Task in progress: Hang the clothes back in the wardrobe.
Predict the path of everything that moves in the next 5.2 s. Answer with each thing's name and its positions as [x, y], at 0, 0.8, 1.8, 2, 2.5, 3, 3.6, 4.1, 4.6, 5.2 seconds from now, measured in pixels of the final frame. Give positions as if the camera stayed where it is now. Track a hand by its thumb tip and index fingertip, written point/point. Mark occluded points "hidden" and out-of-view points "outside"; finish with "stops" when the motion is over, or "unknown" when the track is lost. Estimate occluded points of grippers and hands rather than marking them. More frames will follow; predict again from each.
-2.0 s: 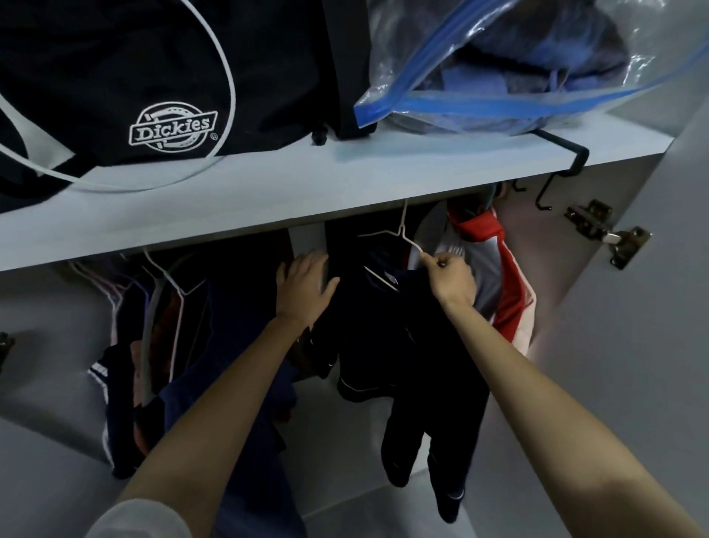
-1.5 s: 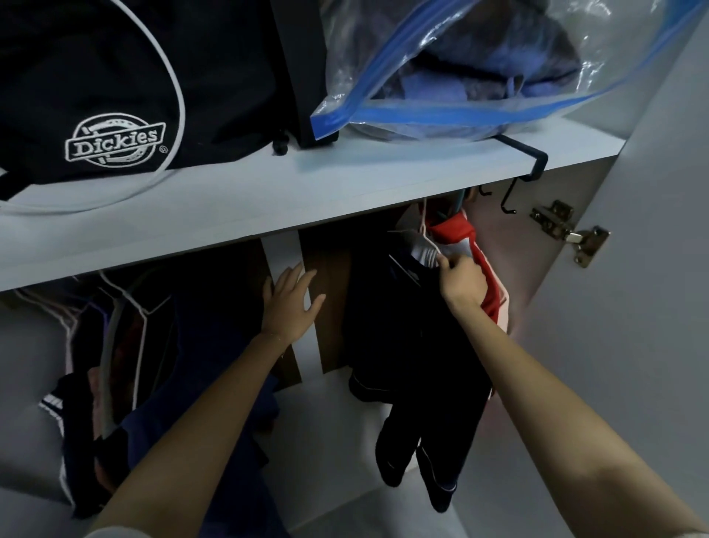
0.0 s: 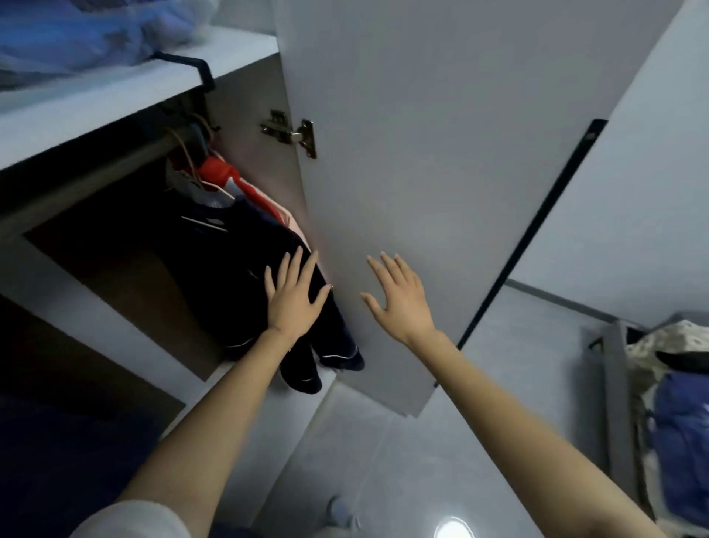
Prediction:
blue floral top on blue hanger: [685, 444] [685, 444] [685, 444] [685, 444] [685, 444] [685, 444] outside outside outside outside
left hand: [325, 287]/[312, 254] [638, 387]/[635, 345] outside outside outside outside outside outside outside outside
right hand: [364, 292]/[373, 258] outside outside outside outside outside outside outside outside outside

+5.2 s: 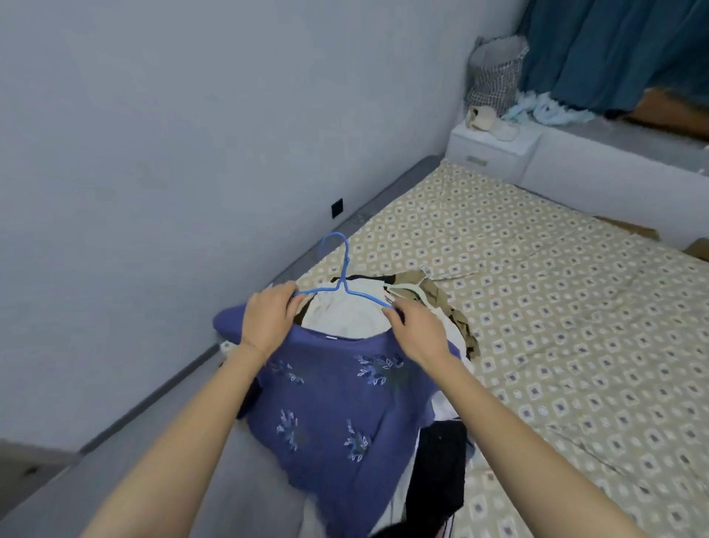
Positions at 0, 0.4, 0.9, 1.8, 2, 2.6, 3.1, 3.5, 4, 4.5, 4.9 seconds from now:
blue floral top on blue hanger: [343, 410] [270, 465] outside hidden hidden hidden hidden hidden hidden hidden hidden
left hand: [302, 293]/[291, 305] [98, 413]/[92, 433] outside unknown
right hand: [387, 306]/[400, 324] [225, 358]/[246, 365] outside unknown

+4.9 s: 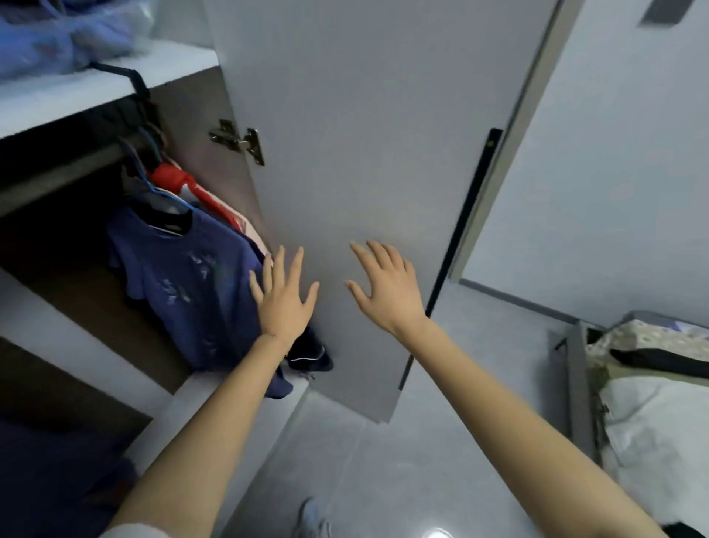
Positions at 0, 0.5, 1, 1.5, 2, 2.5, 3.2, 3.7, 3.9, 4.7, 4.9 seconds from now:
white lettered T-shirt on cream hanger: [659, 444] [659, 444] [659, 444] [659, 444] [659, 444] [659, 444] [659, 444] [639, 484] [652, 483] [671, 456] [641, 429]
left hand: [315, 286]/[299, 255] [504, 357]/[500, 320] [708, 388]/outside outside outside outside outside outside outside outside outside
right hand: [350, 280]/[359, 246] [583, 366]/[605, 329] outside outside outside outside outside outside outside outside outside

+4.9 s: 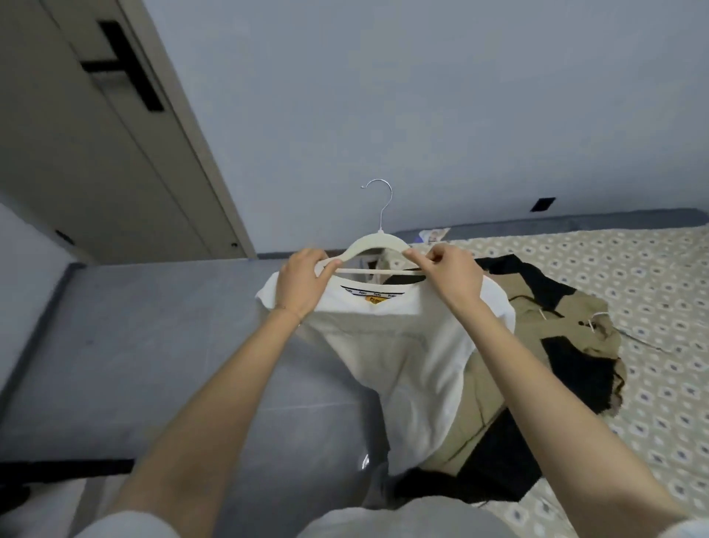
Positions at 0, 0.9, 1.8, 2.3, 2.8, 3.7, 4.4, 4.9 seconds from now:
white lettered T-shirt on cream hanger: [404, 355] outside outside outside outside outside outside outside
left hand: [337, 259]/[327, 270] outside outside unknown
right hand: [406, 249]/[434, 275] outside outside unknown

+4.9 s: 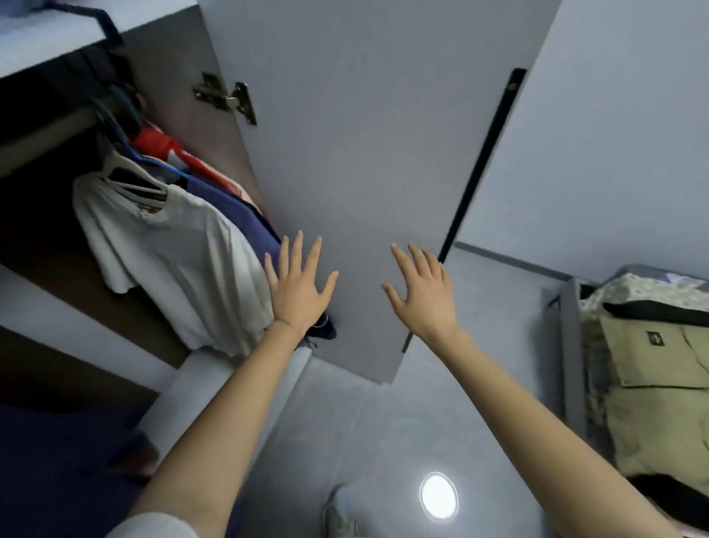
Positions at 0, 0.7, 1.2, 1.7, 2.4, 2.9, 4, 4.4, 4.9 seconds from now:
khaki and black jacket on white hanger: [659, 394] [659, 394] [659, 394] [659, 394] [659, 394] [659, 394] outside outside outside
left hand: [334, 273]/[316, 245] [586, 333]/[570, 296] outside outside outside outside outside outside outside
right hand: [386, 283]/[398, 247] [645, 353]/[671, 320] outside outside outside outside outside outside outside

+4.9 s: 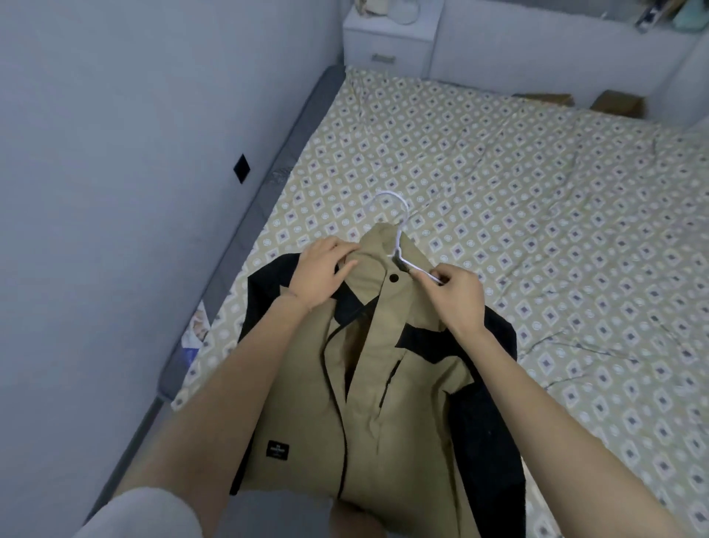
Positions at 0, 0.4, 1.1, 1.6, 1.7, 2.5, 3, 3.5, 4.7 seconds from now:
khaki and black jacket on white hanger: [371, 383] [420, 447] outside outside outside outside hidden hidden hidden
left hand: [357, 261]/[358, 249] [368, 326]/[351, 343] outside unknown
right hand: [413, 268]/[437, 294] [460, 316]/[507, 341] outside unknown

